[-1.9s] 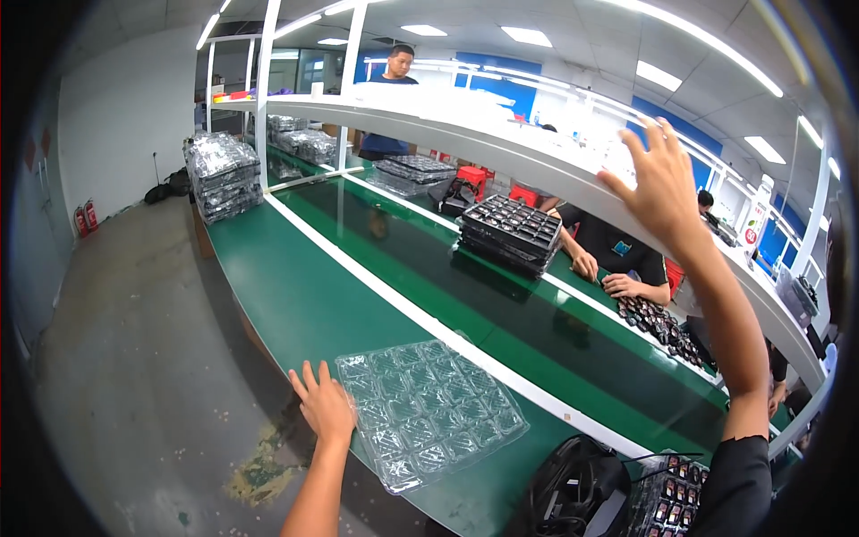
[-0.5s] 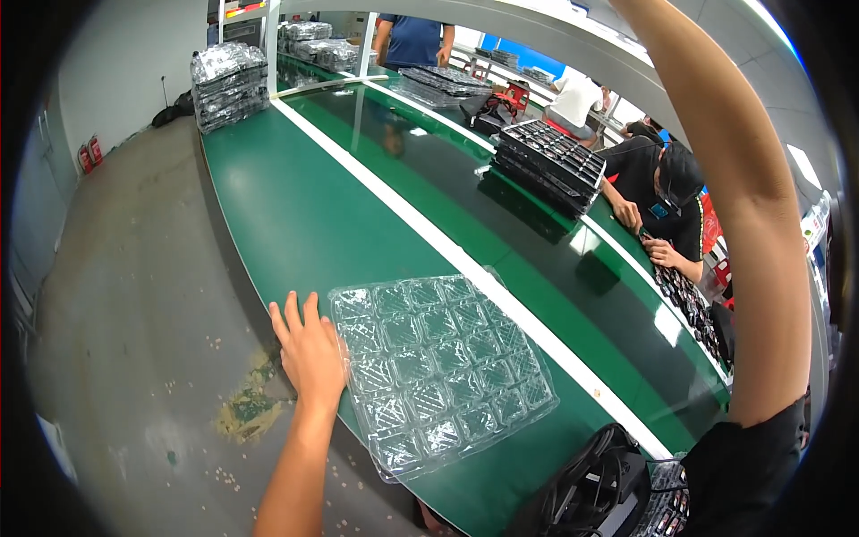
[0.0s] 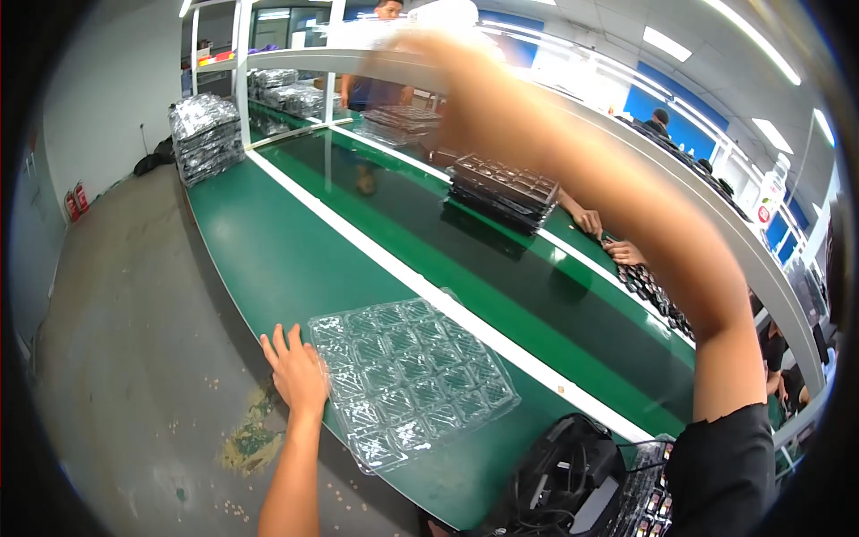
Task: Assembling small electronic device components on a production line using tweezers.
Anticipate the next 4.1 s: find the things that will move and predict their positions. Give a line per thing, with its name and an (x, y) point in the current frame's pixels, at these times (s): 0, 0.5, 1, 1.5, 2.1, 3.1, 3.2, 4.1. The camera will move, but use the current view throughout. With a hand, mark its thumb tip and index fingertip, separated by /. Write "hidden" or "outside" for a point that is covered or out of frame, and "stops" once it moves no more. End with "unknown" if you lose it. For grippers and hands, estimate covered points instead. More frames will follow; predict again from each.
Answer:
clear plastic blister tray: (409, 380) (392, 370) (398, 362) (749, 284) (686, 518) (642, 516) (643, 514) (664, 534)
left hand: (304, 348)/(293, 330) (287, 339)/(280, 320) (282, 330)/(276, 312) (283, 308)/(277, 298) (286, 329)/(277, 318) outside outside (647, 484)/(666, 476)
right hand: (401, 145)/(402, 96) (421, 447)/(393, 416) (373, 440)/(371, 435) (822, 224)/(828, 211) unknown

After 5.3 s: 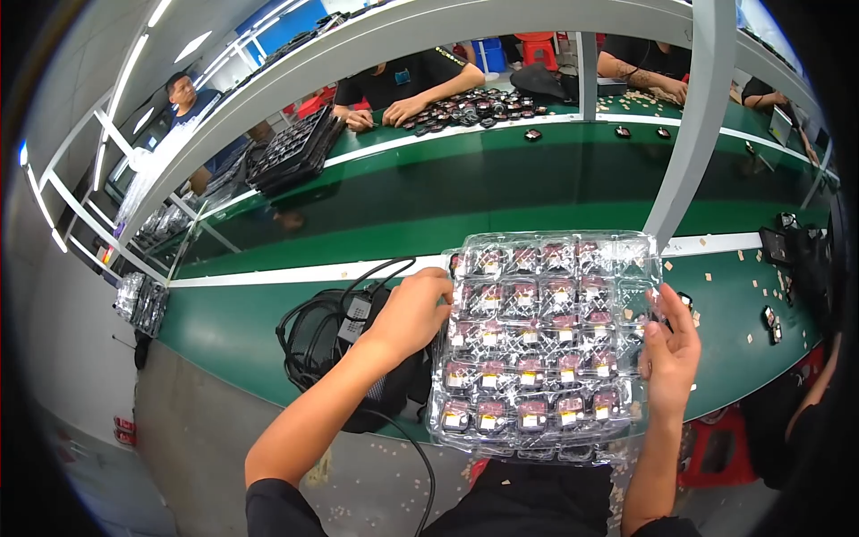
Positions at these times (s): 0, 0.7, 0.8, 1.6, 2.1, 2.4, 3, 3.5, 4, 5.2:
clear plastic blister tray: (550, 342) (555, 343) (552, 344) (528, 342) stops
metal tweezers: (686, 388) (686, 388) (686, 388) (686, 388) (655, 394) hidden hidden hidden (663, 404) (574, 487)
black smartwatch module: hidden hidden hidden (698, 371) (698, 371) (698, 371) (698, 371) (698, 371) (683, 379) (552, 469)
black smartwatch module: hidden hidden hidden hidden (774, 335) (774, 335) (749, 326) (705, 328) stops
bunch of black smartwatch modules: hidden hidden hidden (761, 326) (761, 326) (761, 326) (736, 324) (688, 322) (681, 320) (681, 320)
left hand: (450, 309)/(447, 300) (457, 307)/(460, 290) (459, 308)/(461, 293) (438, 336)/(416, 286) (293, 477)/(298, 470) (445, 499)/(453, 495) (526, 483)/(540, 482) (570, 507)/(585, 506) (556, 489)/(571, 487) (548, 499)/(544, 460)
right hand: (652, 321)/(664, 286) (647, 316)/(660, 284) (647, 315)/(661, 285) (627, 355)/(648, 314) (659, 412)/(657, 395) (685, 398)/(685, 386) (739, 319)/(749, 309) (686, 335)/(697, 314) (651, 401)/(672, 380) (561, 491)/(568, 470)

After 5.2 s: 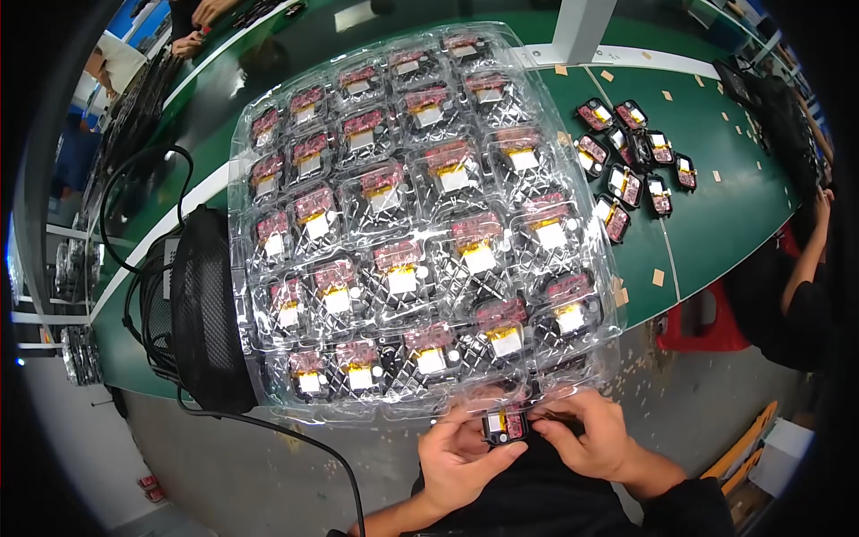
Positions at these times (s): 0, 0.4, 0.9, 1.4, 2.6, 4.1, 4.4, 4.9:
metal tweezers: (550, 416) (541, 410) (538, 406) (533, 405) (524, 406) (631, 362) (646, 273) (662, 309)
black smartwatch module: (505, 426) (508, 426) (505, 424) (504, 422) (497, 424) (308, 372) (300, 378) (300, 378)
black smartwatch module: (612, 219) (612, 219) (612, 219) (612, 219) (612, 219) (612, 219) (612, 219) (641, 257)
left hand: (518, 446)/(494, 393) (521, 449)/(499, 394) (520, 448)/(499, 394) (517, 446)/(494, 388) (514, 445)/(494, 392) (365, 410)/(319, 378) (375, 483)/(339, 477) (554, 460)/(559, 446)
right hand: (533, 428)/(535, 397) (547, 415)/(536, 396) (556, 413)/(545, 400) (544, 412)/(540, 398) (543, 410)/(537, 406) (629, 343)/(640, 338) (632, 258)/(643, 228) (625, 289)/(656, 272)

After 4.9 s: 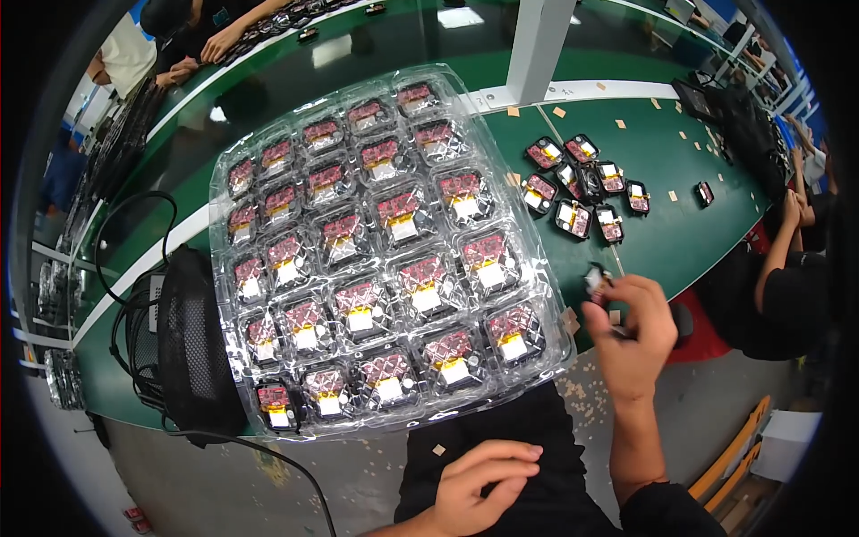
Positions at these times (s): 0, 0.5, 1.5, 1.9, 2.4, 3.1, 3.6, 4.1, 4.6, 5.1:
metal tweezers: (620, 330) (567, 464) (506, 426) (506, 423) (495, 427) (623, 264) (636, 278) (638, 410) (522, 453) (490, 431)
black smartwatch module: (596, 283) (511, 438) (482, 440) (480, 439) (473, 441) (334, 410) (331, 378) (321, 385) stops
black smartwatch module: (609, 223) (609, 223) (609, 223) (609, 223) (609, 223) (619, 224) (619, 247) (591, 391) (474, 450) (472, 447)
left hand: (524, 478)/(527, 465) (509, 472)/(499, 406) (485, 474)/(474, 415) (487, 473)/(475, 411) (477, 471)/(464, 411) (386, 425)/(350, 436) (394, 428)/(348, 400) (487, 516)/(451, 500) (474, 481)/(461, 420) (470, 477)/(458, 419)
right hand: (584, 314)/(614, 296) (509, 472)/(551, 434) (518, 427)/(522, 418) (518, 428)/(522, 417) (511, 430)/(512, 420) (607, 257)/(623, 228) (620, 270)/(629, 256) (571, 424)/(611, 402) (492, 478)/(502, 437) (502, 435)/(501, 423)

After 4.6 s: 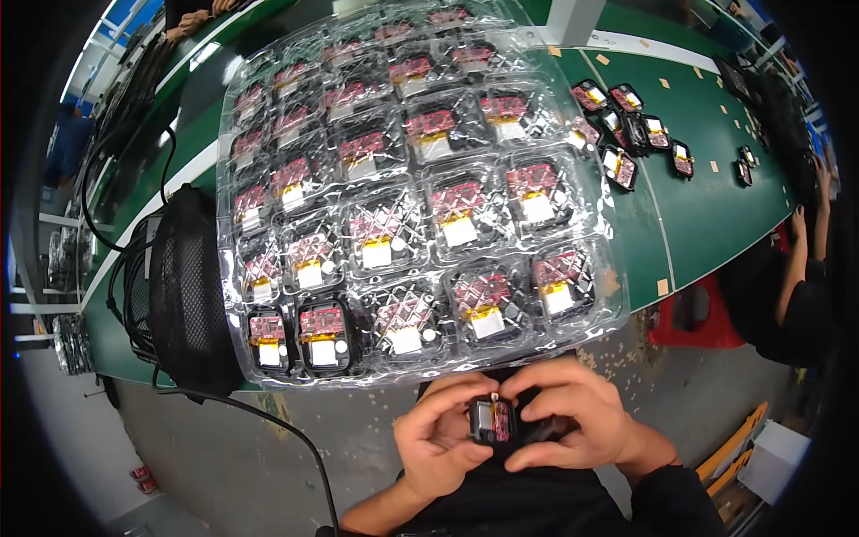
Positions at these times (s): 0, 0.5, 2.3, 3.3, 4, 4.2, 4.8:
metal tweezers: (544, 427) (509, 398) (653, 268) (661, 248) (530, 426) (507, 398) (500, 399)
black smartwatch module: (493, 420) (488, 416) (444, 481) (414, 319) stops
black smartwatch module: (619, 168) (619, 168) (619, 168) (633, 204) (475, 422) (471, 417) (470, 415)
left hand: (489, 456)/(478, 383) (485, 451)/(475, 382) (445, 494)/(380, 476) (460, 377)/(419, 338) (484, 464)/(461, 385) (471, 459)/(451, 378) (475, 451)/(462, 376)
right hand: (508, 454)/(524, 407) (520, 404)/(522, 391) (627, 253)/(641, 222) (631, 232)/(655, 217) (495, 459)/(531, 405) (510, 404)/(524, 389) (505, 403)/(517, 389)

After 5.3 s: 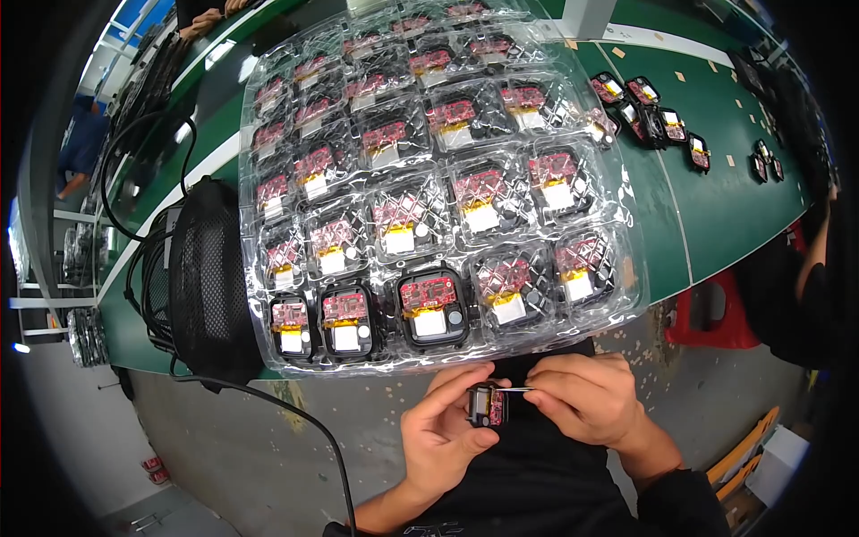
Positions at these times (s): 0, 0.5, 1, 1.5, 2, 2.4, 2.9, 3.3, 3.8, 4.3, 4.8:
metal tweezers: (515, 389) (514, 391) (513, 393) (512, 393) (506, 390) (508, 391) (558, 453) (533, 406) (507, 373) (705, 215) (728, 352)
black smartwatch module: (487, 405) (482, 405) (485, 405) (485, 407) (484, 406) (489, 407) (536, 436) (538, 318) (515, 289) (508, 296) (508, 296)
black smartwatch module: (699, 152) (699, 152) (699, 152) (699, 152) (699, 152) (699, 152) (699, 152) (699, 152) (699, 152) (694, 179) (696, 324)
left hand: (495, 443)/(480, 365) (483, 438)/(474, 365) (484, 436)/(476, 365) (488, 440)/(479, 368) (483, 439)/(477, 370) (501, 440)/(482, 372) (546, 450)/(538, 442) (463, 377)/(455, 352) (458, 386)/(447, 350) (434, 425)/(469, 415) (559, 435)/(556, 407)

